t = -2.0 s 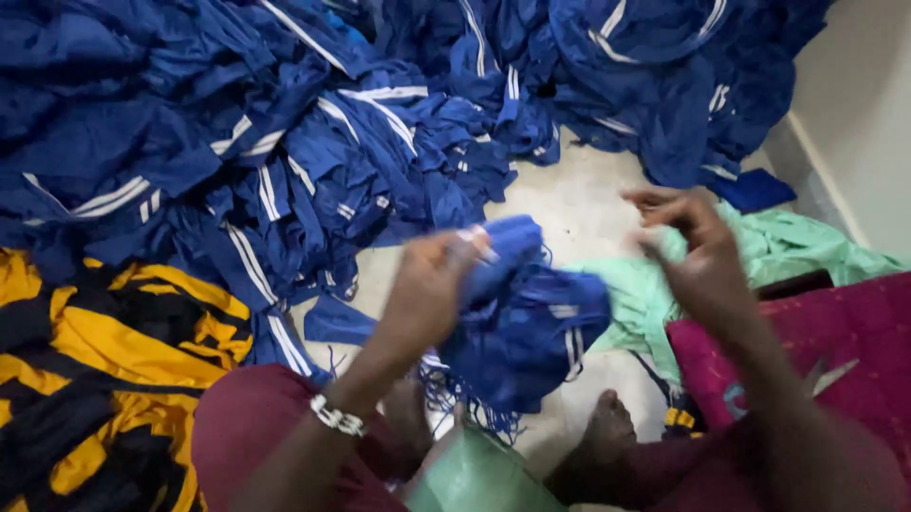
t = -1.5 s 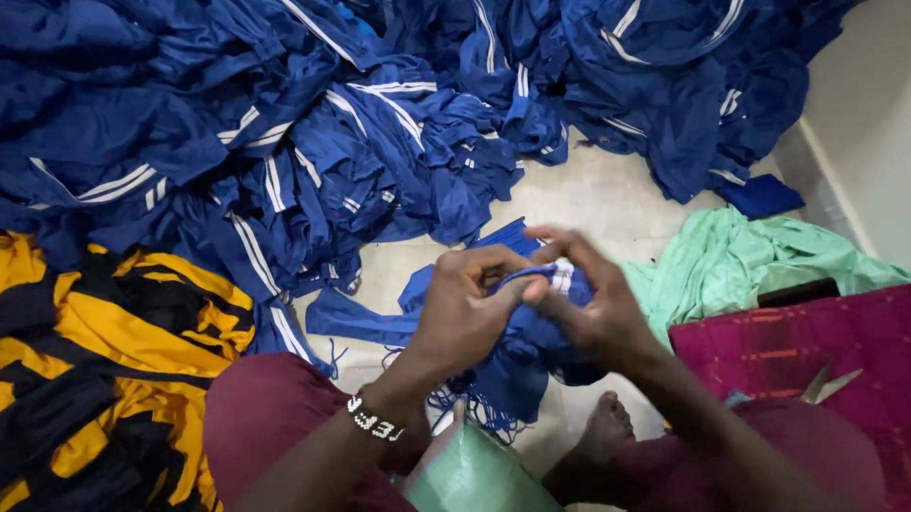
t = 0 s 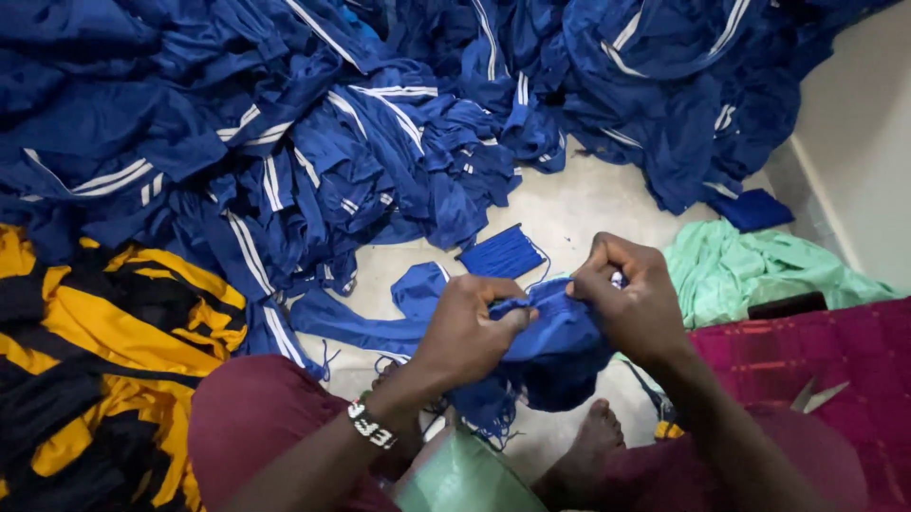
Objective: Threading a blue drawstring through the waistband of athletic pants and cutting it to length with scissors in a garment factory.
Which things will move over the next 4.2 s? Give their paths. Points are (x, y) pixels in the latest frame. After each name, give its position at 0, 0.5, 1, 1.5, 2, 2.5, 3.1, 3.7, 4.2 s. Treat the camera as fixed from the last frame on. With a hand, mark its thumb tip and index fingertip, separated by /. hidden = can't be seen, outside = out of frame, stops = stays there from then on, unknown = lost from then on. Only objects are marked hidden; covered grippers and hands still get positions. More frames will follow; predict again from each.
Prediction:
blue athletic pants with white stripes: (548, 341) (541, 358) (553, 328) (569, 313) (518, 343) (523, 342) (522, 326) (536, 331) (529, 335)
left hand: (530, 309)/(535, 311) (533, 304)/(541, 307) (533, 274)/(520, 311) (561, 322)/(499, 367) (524, 286)/(512, 307) (505, 288)/(520, 273) (506, 261)/(512, 264) (516, 275)/(519, 283) (521, 278)/(521, 287)
right hand: (573, 273)/(580, 281) (543, 286)/(551, 301) (611, 264)/(622, 297) (642, 263)/(638, 254) (542, 336)/(537, 292) (514, 290)/(517, 265) (530, 257)/(534, 221) (542, 256)/(543, 254) (534, 264)/(538, 270)

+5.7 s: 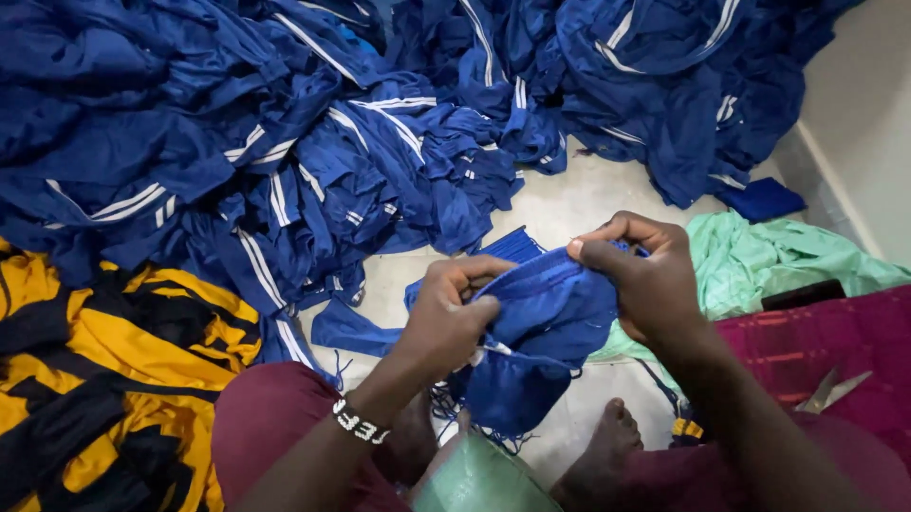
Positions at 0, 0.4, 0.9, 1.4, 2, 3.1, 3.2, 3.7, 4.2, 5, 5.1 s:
blue athletic pants with white stripes: (538, 327) (542, 336) (541, 339) (534, 356) (539, 345) (519, 351) (514, 355) (541, 340) (533, 338) (542, 346) (538, 337)
left hand: (500, 301)/(536, 277) (533, 294)/(539, 302) (528, 293)/(530, 297) (525, 294)/(532, 299) (534, 288)/(520, 330) (513, 288)/(518, 283) (511, 292)/(522, 279) (535, 295)/(540, 286) (521, 299)/(522, 275) (542, 278)/(526, 314) (532, 269)/(514, 312)
right hand: (570, 246)/(580, 239) (558, 252)/(567, 254) (532, 271)/(542, 259) (517, 268)/(531, 284) (583, 262)/(591, 300) (506, 273)/(518, 253) (497, 299)/(504, 267) (574, 260)/(586, 261) (541, 273)/(548, 256) (635, 222)/(533, 273) (605, 229)/(557, 279)

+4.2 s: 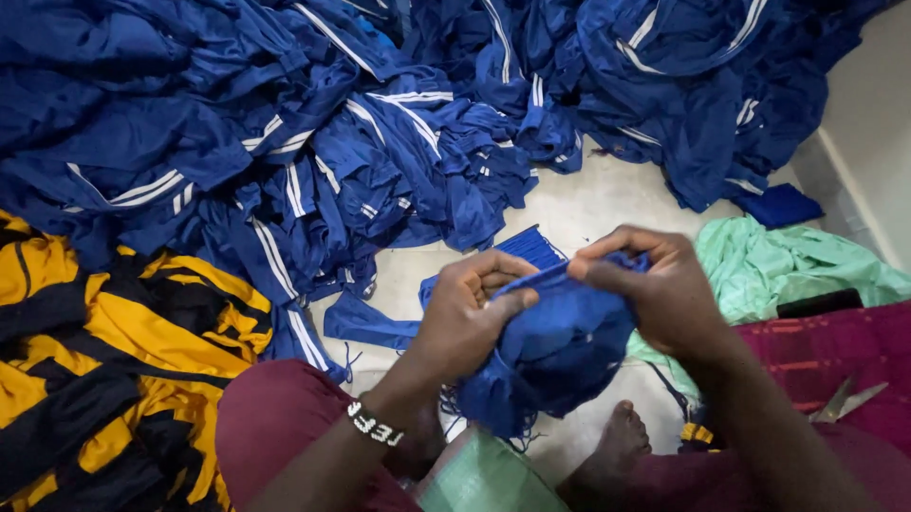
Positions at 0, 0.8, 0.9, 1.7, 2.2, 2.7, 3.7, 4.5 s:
blue athletic pants with white stripes: (555, 338) (563, 347) (559, 338) (586, 407) (497, 377) (566, 332) (561, 353) (576, 344)
left hand: (544, 299)/(545, 275) (566, 278)/(549, 314) (558, 269)/(537, 312) outside (532, 269)/(520, 287) (574, 268)/(578, 262) (573, 299)/(583, 289) (561, 308)/(572, 316)
right hand: (565, 274)/(572, 257) (666, 225)/(555, 273) (631, 231)/(578, 280) (569, 283)/(568, 267) (548, 327)/(515, 263) (566, 261)/(565, 233) (561, 283)/(553, 270) (605, 260)/(623, 274)

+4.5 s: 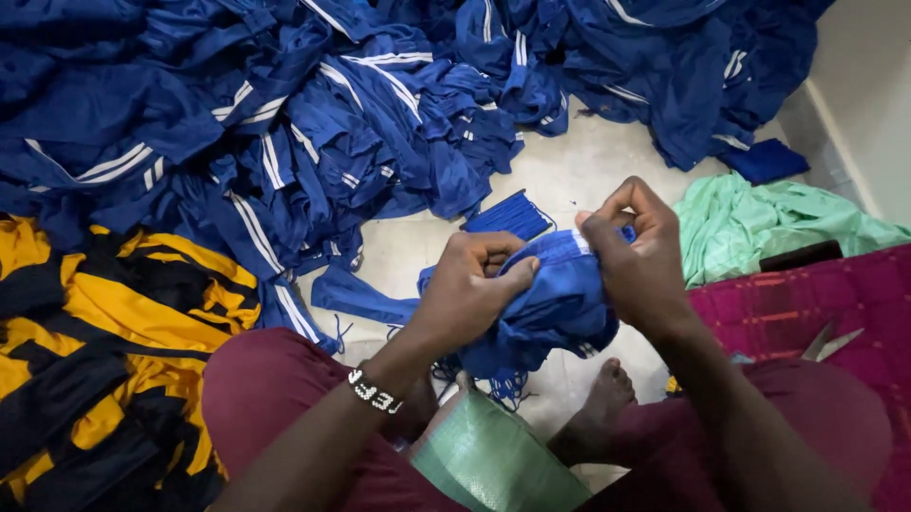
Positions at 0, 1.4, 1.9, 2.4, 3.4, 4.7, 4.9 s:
blue athletic pants with white stripes: (548, 302) (547, 308) (492, 275) (506, 279) (625, 200) (564, 265) (554, 298)
left hand: (533, 266)/(543, 274) (539, 270)/(522, 302) (483, 213)/(464, 264) (474, 238)/(443, 300) (536, 323)/(510, 242) (465, 192)/(496, 157) (539, 249)/(574, 210)
right hand: (576, 217)/(594, 230) (580, 245)/(583, 269) (552, 279)/(560, 257) (582, 271)/(582, 258) (697, 135)/(726, 153) (658, 198)/(668, 196) (601, 228)/(608, 222)

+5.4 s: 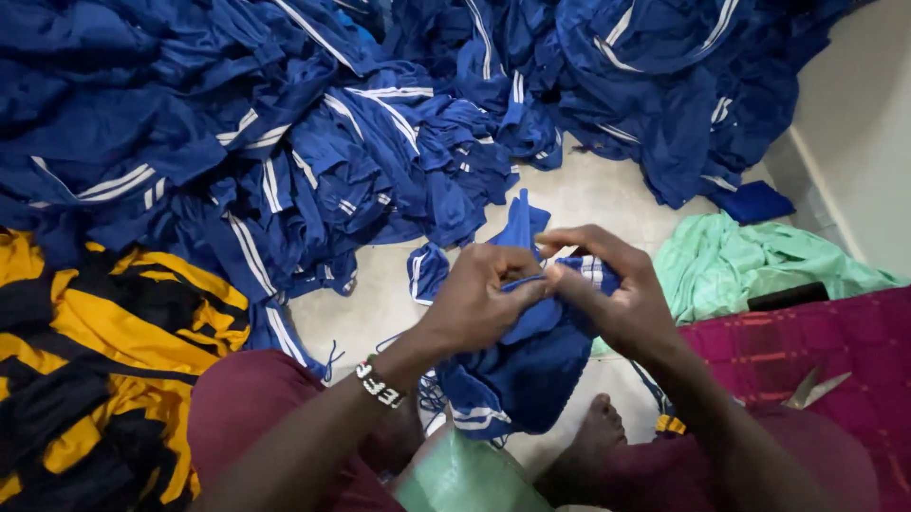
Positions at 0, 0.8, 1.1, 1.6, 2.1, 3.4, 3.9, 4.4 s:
blue athletic pants with white stripes: (527, 348) (552, 316) (536, 324) (542, 335) (544, 328) (537, 333) (535, 336) (530, 327)
left hand: (550, 281)/(539, 290) (518, 282)/(548, 248) (550, 270)/(548, 272) (547, 270)/(545, 278) (553, 267)/(552, 269) (538, 275)/(532, 285) (544, 228)/(537, 247) (571, 211)/(562, 167)
right hand: (543, 271)/(542, 250) (631, 225)/(630, 229) (590, 233)/(591, 235) (544, 261)/(546, 247) (568, 249)/(571, 242) (543, 260)/(552, 250) (553, 224)/(557, 261) (599, 190)/(584, 224)

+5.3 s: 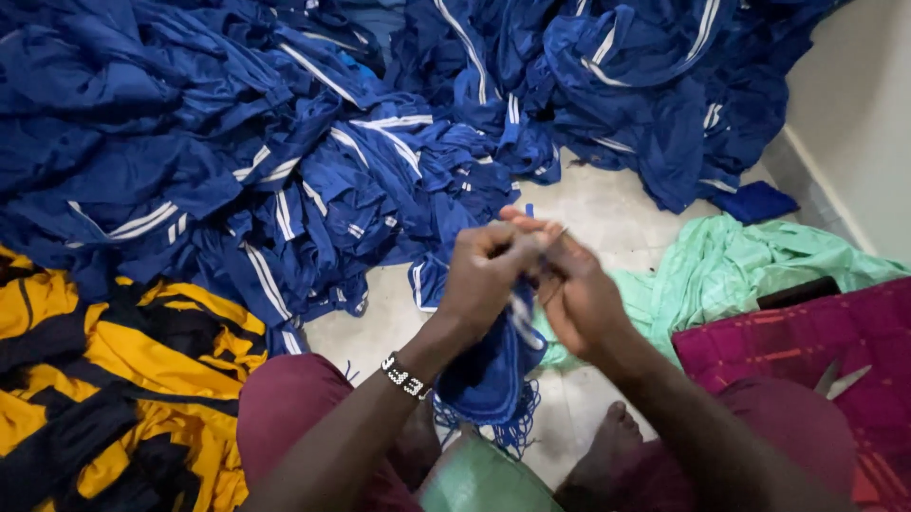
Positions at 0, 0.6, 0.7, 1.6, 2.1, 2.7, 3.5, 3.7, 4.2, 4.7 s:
blue athletic pants with white stripes: (491, 356) (582, 302) (567, 300) (549, 316) (557, 294) (556, 307) (519, 391) (500, 395) (485, 385) (478, 369)
blue drawstring: hidden hidden hidden hidden hidden (647, 245) (577, 303) (567, 300) (512, 284) (544, 257)
thin metal threading needle: (552, 242) hidden hidden hidden hidden (685, 203) (599, 261) (592, 265) (601, 248) (611, 231)
left hand: (540, 250)/(530, 259) (546, 303)/(559, 286) (564, 304)/(552, 283) (562, 318)/(556, 324) (558, 309)/(551, 326) (555, 337)/(501, 352) (559, 319)/(574, 317) (548, 302)/(560, 304) (506, 269)/(523, 265) (486, 249)/(492, 268)
right hand: (556, 218)/(517, 215) (686, 165)/(649, 188) (644, 184)/(610, 211) (576, 217)/(568, 241) (693, 169)/(681, 189) (707, 157)/(706, 174) (628, 180)/(604, 200) (612, 190)/(591, 208) (527, 276)/(519, 260) (617, 189)/(595, 185)

